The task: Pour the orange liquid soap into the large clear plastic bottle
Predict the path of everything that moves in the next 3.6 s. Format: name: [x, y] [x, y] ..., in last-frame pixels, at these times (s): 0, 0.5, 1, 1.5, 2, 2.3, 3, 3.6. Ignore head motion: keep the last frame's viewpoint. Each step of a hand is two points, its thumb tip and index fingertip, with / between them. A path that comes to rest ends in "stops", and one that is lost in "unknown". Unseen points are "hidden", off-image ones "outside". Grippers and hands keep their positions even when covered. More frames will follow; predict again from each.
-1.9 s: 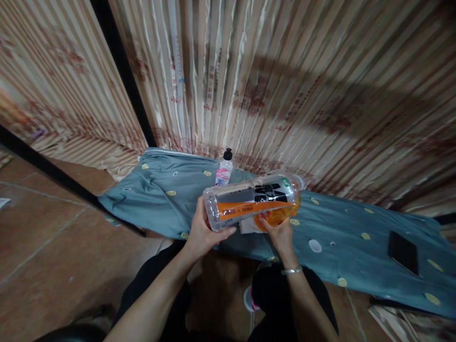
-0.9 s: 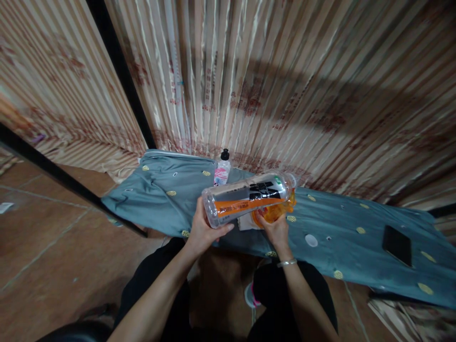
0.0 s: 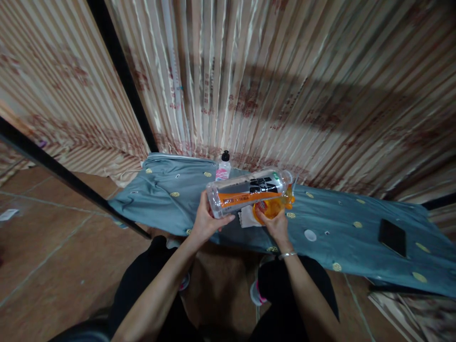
left hand: [236, 217]/[215, 191] [237, 215]/[218, 197] [238, 212]/[221, 194] [240, 210]/[223, 194] [234, 213]/[220, 196] [234, 214]/[220, 196] [240, 217]/[222, 196] [241, 222]/[226, 199]

